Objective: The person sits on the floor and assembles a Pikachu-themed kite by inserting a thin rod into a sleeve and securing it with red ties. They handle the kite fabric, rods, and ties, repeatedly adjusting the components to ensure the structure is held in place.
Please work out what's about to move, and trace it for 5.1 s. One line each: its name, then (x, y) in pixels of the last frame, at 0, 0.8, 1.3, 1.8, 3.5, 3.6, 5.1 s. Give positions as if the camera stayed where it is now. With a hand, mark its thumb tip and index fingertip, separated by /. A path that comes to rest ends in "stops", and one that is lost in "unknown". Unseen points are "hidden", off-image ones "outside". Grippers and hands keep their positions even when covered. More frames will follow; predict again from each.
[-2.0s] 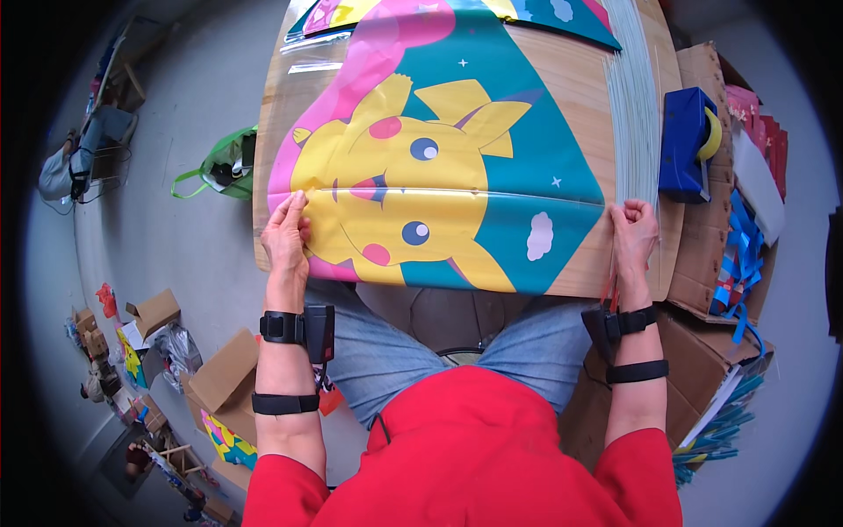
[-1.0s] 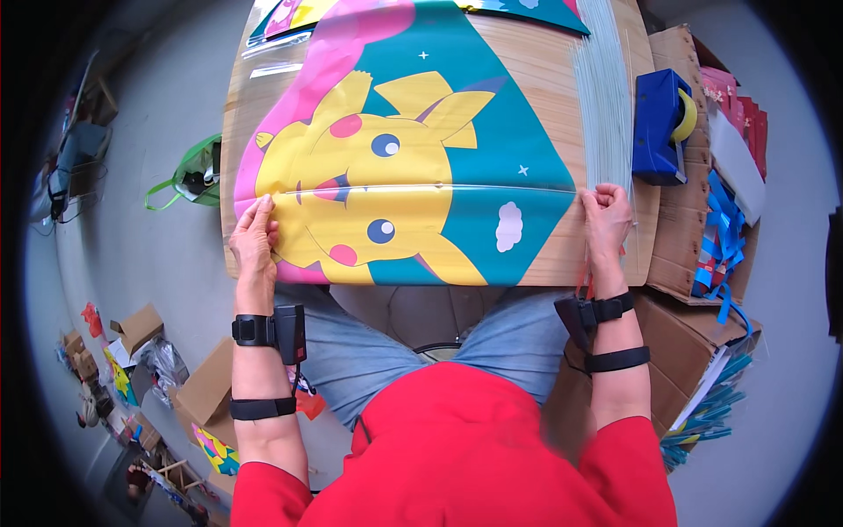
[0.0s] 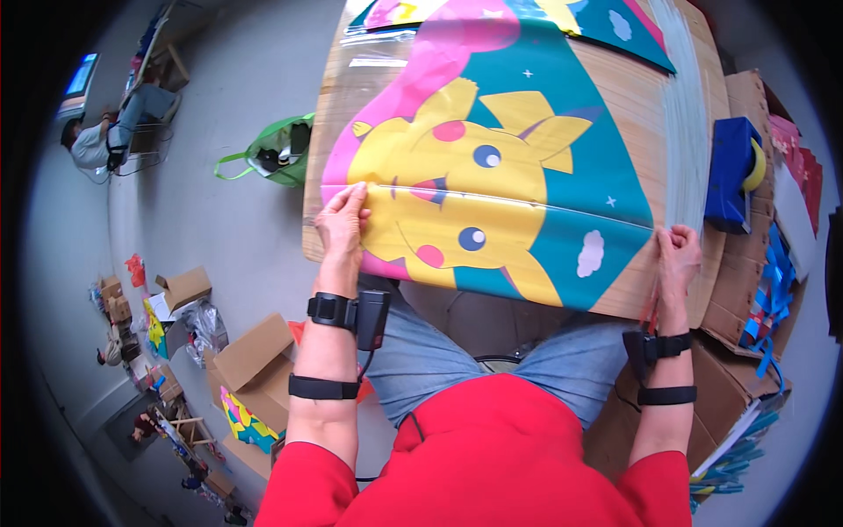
left hand: (363, 185)/(361, 186) (366, 184)/(364, 185) (366, 185)/(364, 186) (367, 184)/(363, 186) (492, 280)/(509, 237) (492, 280)/(508, 237) (381, 218)/(339, 181)
right hand: (663, 230)/(673, 228) (664, 229)/(673, 229) (664, 230)/(673, 229) (664, 229)/(672, 228) (674, 219)/(675, 231) (677, 219)/(679, 231) (565, 250)/(608, 207)

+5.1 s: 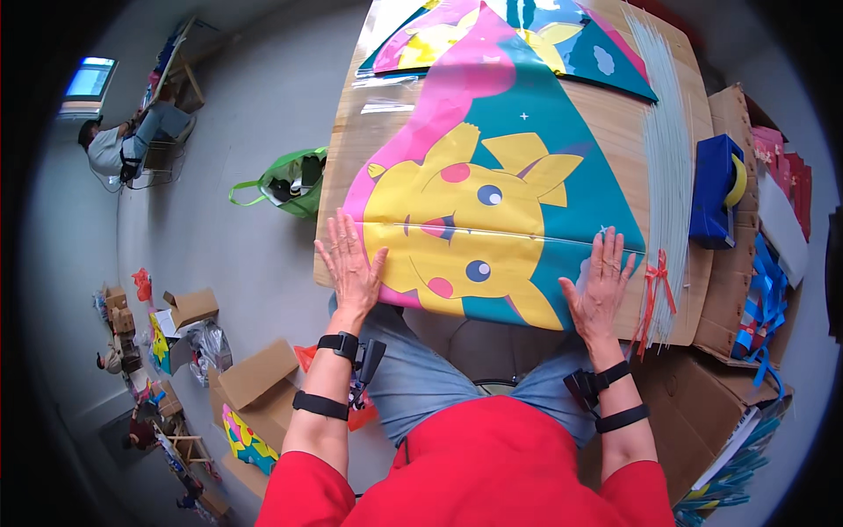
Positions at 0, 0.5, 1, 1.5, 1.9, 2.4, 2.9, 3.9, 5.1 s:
Pikachu kite sheet: (490, 204) (498, 202) (513, 192) (552, 192) (580, 201) (577, 201) (559, 198) (482, 206) (488, 202)
thin kite spine rod: (511, 233) (505, 233) (486, 231) (554, 232) (578, 222) (578, 223) (557, 240) (501, 235) (498, 235)
left hand: (390, 250)/(354, 214) (443, 248)/(419, 199) (620, 253)/(647, 223) (638, 247)/(630, 233) (657, 250)/(649, 239) (656, 250)/(649, 239) (641, 252)/(639, 239) (429, 259)/(392, 223) (412, 250)/(368, 220)
right hand: (559, 278)/(597, 236) (509, 296)/(540, 241) (611, 292)/(625, 278) (649, 282)/(661, 275) (664, 264)/(677, 258) (661, 261)/(669, 260) (651, 255)/(648, 258) (529, 283)/(553, 235) (531, 292)/(567, 251)

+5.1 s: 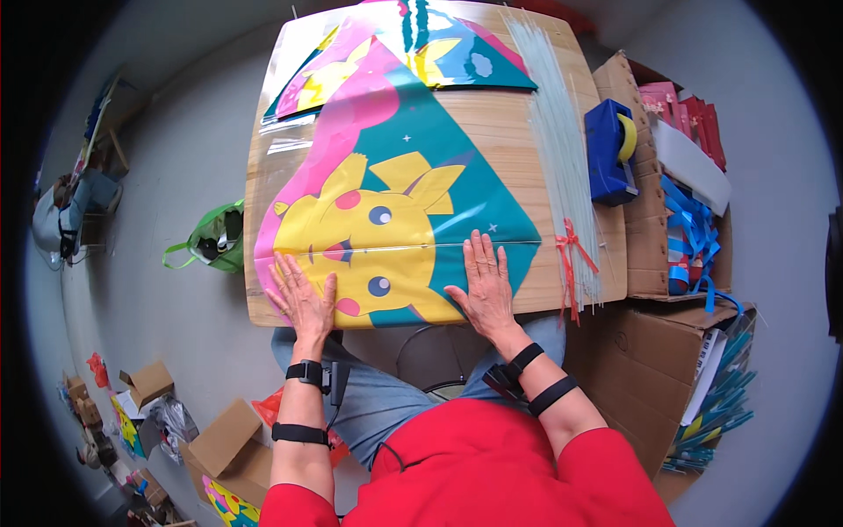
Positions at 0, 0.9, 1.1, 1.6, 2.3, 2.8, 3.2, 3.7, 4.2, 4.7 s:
Pikachu kite sheet: (393, 217) (390, 220) (391, 216) (398, 219) (398, 219) (398, 219) (398, 219) (398, 219) (393, 220) (429, 215)
short piece of clear tape: hidden hidden hidden hidden (616, 188) (617, 200) (608, 199) (594, 228) (574, 264) (564, 260)
left hand: (332, 277)/(288, 256) (475, 261)/(485, 207) (503, 265)/(519, 214) (494, 277)/(502, 245) (494, 301)/(503, 276) (495, 302)/(505, 277) (495, 304)/(506, 277) (496, 301)/(509, 274) (519, 253)/(536, 233) (536, 258)/(534, 244)
right hand: (449, 289)/(473, 243) (527, 241)/(527, 219) (528, 251)/(535, 224) (630, 195)/(628, 198) (623, 196)/(616, 201) (620, 206)/(617, 203) (606, 195)/(602, 198) (606, 201)/(601, 198) (578, 295)/(588, 264) (565, 299)/(572, 261)

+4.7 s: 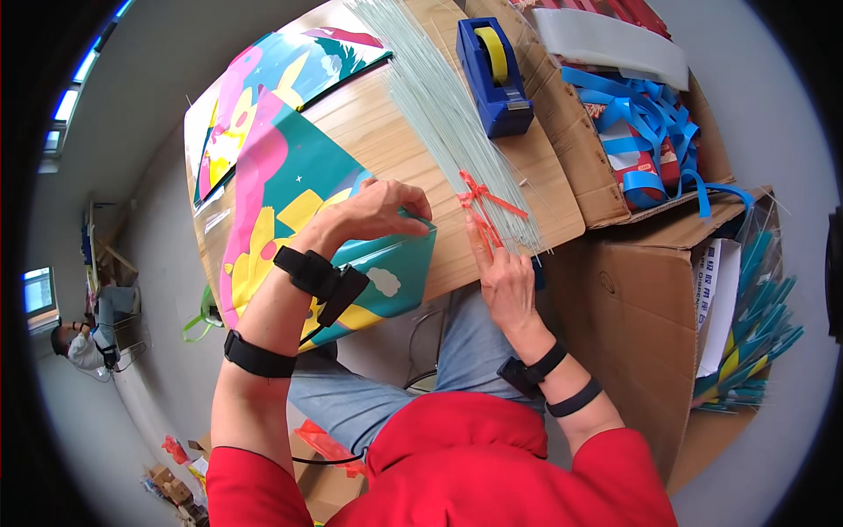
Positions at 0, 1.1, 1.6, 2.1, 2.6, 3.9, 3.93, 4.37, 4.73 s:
Pikachu kite sheet: (310, 237) (308, 239) (306, 240) (306, 242) (311, 242) (288, 282) (282, 286) (298, 304) (260, 363)
thin kite spine rod: hidden hidden hidden hidden hidden (309, 316) (307, 324) (308, 367) (262, 394)
short piece of clear tape: (470, 220) (451, 224) (445, 226) (435, 226) (446, 222) hidden hidden hidden hidden
left hand: (424, 234)/(425, 218) (427, 232)/(429, 219) (427, 227)/(425, 218) (429, 233)/(429, 225) (434, 228)/(432, 221) (340, 348)/(365, 341) (326, 347)/(353, 338) (320, 377)/(314, 369) (279, 439)/(255, 406)
right hand: (495, 260)/(474, 220) (481, 262)/(455, 225) (480, 263)/(451, 229) (500, 241)/(496, 223) (453, 224)/(455, 223) (419, 319)/(414, 314) (412, 339)/(407, 332) (405, 392)/(381, 380) (346, 225)/(361, 228)

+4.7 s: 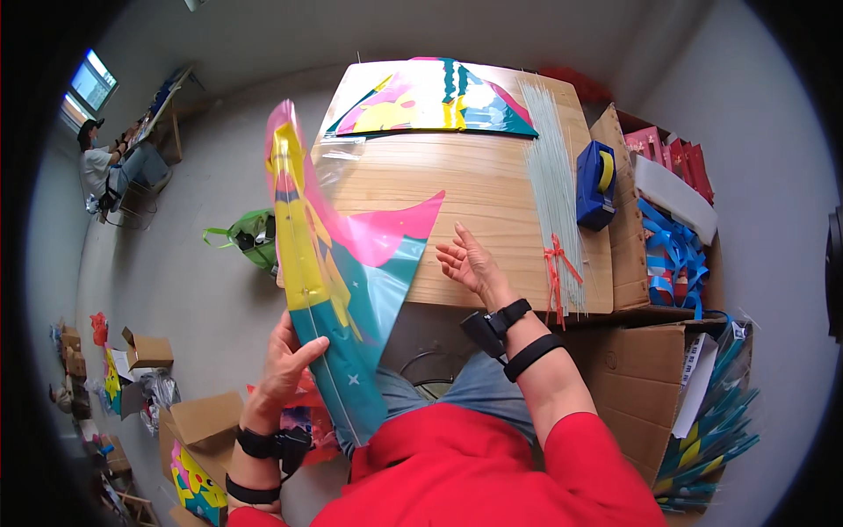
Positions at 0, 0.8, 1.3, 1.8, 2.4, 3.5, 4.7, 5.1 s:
Pikachu kite sheet: (345, 270) (397, 141) (424, 216) (417, 219) (424, 218) (416, 222) stops
thin kite spine rod: (310, 303) (316, 144) (346, 212) (340, 199) hidden hidden hidden hidden
thin rod with small connector: hidden hidden hidden hidden hidden (549, 246) (402, 300) (429, 264)
left hand: (328, 339)/(319, 299) (317, 191)/(321, 182) (386, 264)/(382, 225) (359, 297)/(356, 265) (384, 309)/(385, 270) unknown
right hand: (462, 224)/(454, 238) (512, 185)/(526, 180) (528, 253)/(535, 254) (507, 279)/(507, 290) (478, 306)/(502, 270) (558, 270)/(560, 274) (459, 318)/(463, 313) (473, 285)/(470, 278)

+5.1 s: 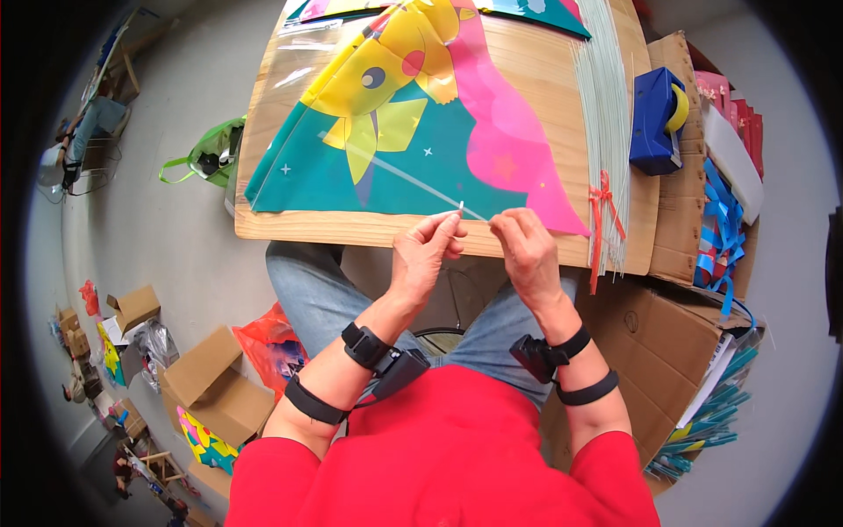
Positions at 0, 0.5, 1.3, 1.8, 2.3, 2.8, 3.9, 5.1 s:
thin rod with small connector: (441, 198) (445, 208) (447, 206) (464, 207) stops
left hand: (457, 220)/(462, 219) (442, 217)/(446, 201) stops
right hand: (502, 233)/(500, 224) (502, 222)/(499, 214) (497, 214)/(499, 211) (512, 215)/(512, 212) (513, 215)/(513, 211) (512, 212)/(509, 208) (489, 215)/(493, 202) (481, 204)/(485, 206)

